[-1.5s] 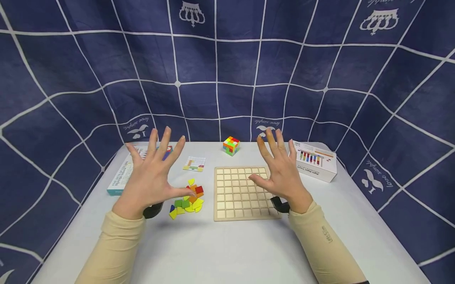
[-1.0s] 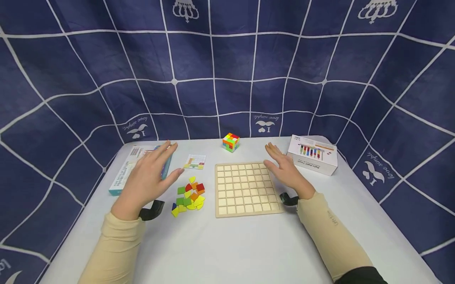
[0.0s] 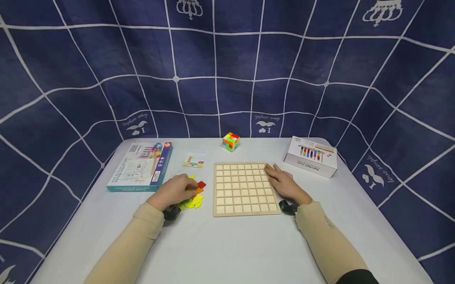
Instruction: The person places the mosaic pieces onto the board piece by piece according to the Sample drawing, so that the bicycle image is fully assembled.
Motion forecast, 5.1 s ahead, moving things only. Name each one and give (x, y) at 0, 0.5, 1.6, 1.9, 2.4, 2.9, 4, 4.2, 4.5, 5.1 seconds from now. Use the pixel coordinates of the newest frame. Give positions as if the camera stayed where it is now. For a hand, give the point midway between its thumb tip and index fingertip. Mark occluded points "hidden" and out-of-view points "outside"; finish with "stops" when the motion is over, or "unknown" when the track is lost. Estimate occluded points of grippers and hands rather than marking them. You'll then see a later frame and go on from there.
orange square tile: (200, 190) (200, 189) (200, 189) (199, 188) (211, 184) (227, 177) stops
left hand: (193, 194) (198, 193) (197, 193) (196, 192) (208, 186) (225, 179) (191, 168) (189, 172) (196, 179) (198, 199)

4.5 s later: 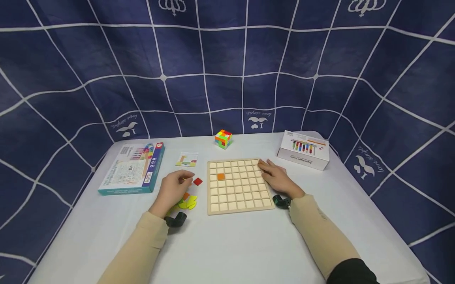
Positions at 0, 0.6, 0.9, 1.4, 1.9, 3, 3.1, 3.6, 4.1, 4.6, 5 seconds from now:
yellow quarter-circle tile: (193, 198) (193, 196) (193, 194) (193, 195) (192, 195) (196, 194) (197, 194) (197, 195) (199, 191) (213, 183) (226, 176)
left hand: (189, 179) (191, 198) (193, 197) (192, 197) (191, 199) (193, 197) (194, 198) (195, 199) (198, 195) (211, 185) (225, 178)

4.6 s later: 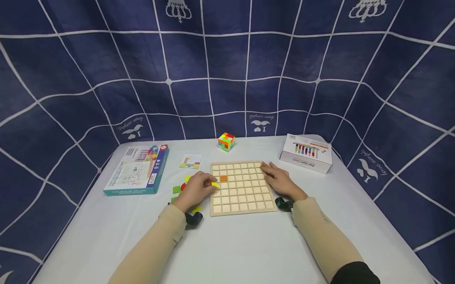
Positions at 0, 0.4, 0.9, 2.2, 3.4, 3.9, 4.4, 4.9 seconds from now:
yellow quarter-circle tile: (215, 185) (229, 177) stops
left hand: (214, 187) (227, 180) (230, 180) (188, 187) (185, 198) (186, 195) stops

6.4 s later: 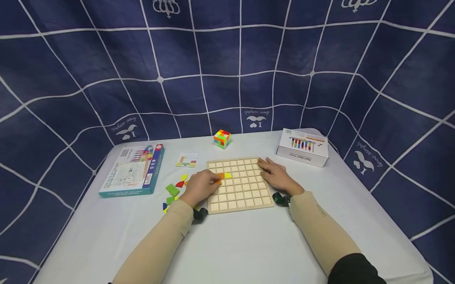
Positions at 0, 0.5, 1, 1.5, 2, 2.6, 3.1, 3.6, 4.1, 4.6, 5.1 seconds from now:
orange square tile: (187, 183) (187, 183) (187, 183) (187, 183) (187, 183) (189, 184) (190, 184) (191, 185) (204, 187) (222, 193) (223, 190)
left hand: (217, 183) (221, 186) (220, 185) (219, 185) (186, 181) (186, 186) (186, 187) (186, 188) (200, 189) (219, 197) (220, 195)

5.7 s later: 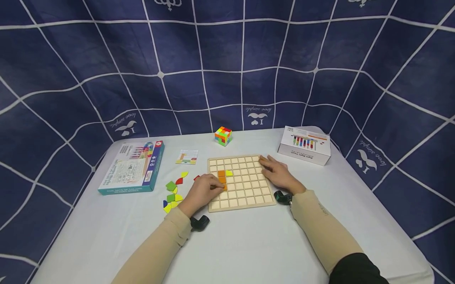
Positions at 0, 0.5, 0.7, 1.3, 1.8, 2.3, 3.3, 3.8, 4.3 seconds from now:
yellow quarter-circle tile: hidden hidden hidden (193, 193) (194, 193) (193, 192) (195, 191) (207, 194) (215, 195)
left hand: (221, 191) (214, 187) (197, 184) (190, 196) (193, 195) (194, 195) (193, 194) (206, 197) (215, 198)

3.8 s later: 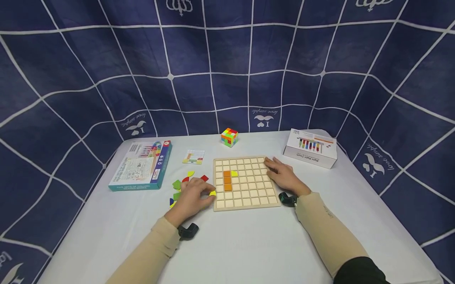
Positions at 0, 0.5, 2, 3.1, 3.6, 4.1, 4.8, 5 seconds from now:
yellow quarter-circle tile: (191, 174) (191, 174) (191, 174) (200, 182) (199, 185) (203, 187) (207, 189) (207, 190)
left hand: (211, 196) (220, 197) (217, 195) (195, 184) (197, 187) (203, 190) stops

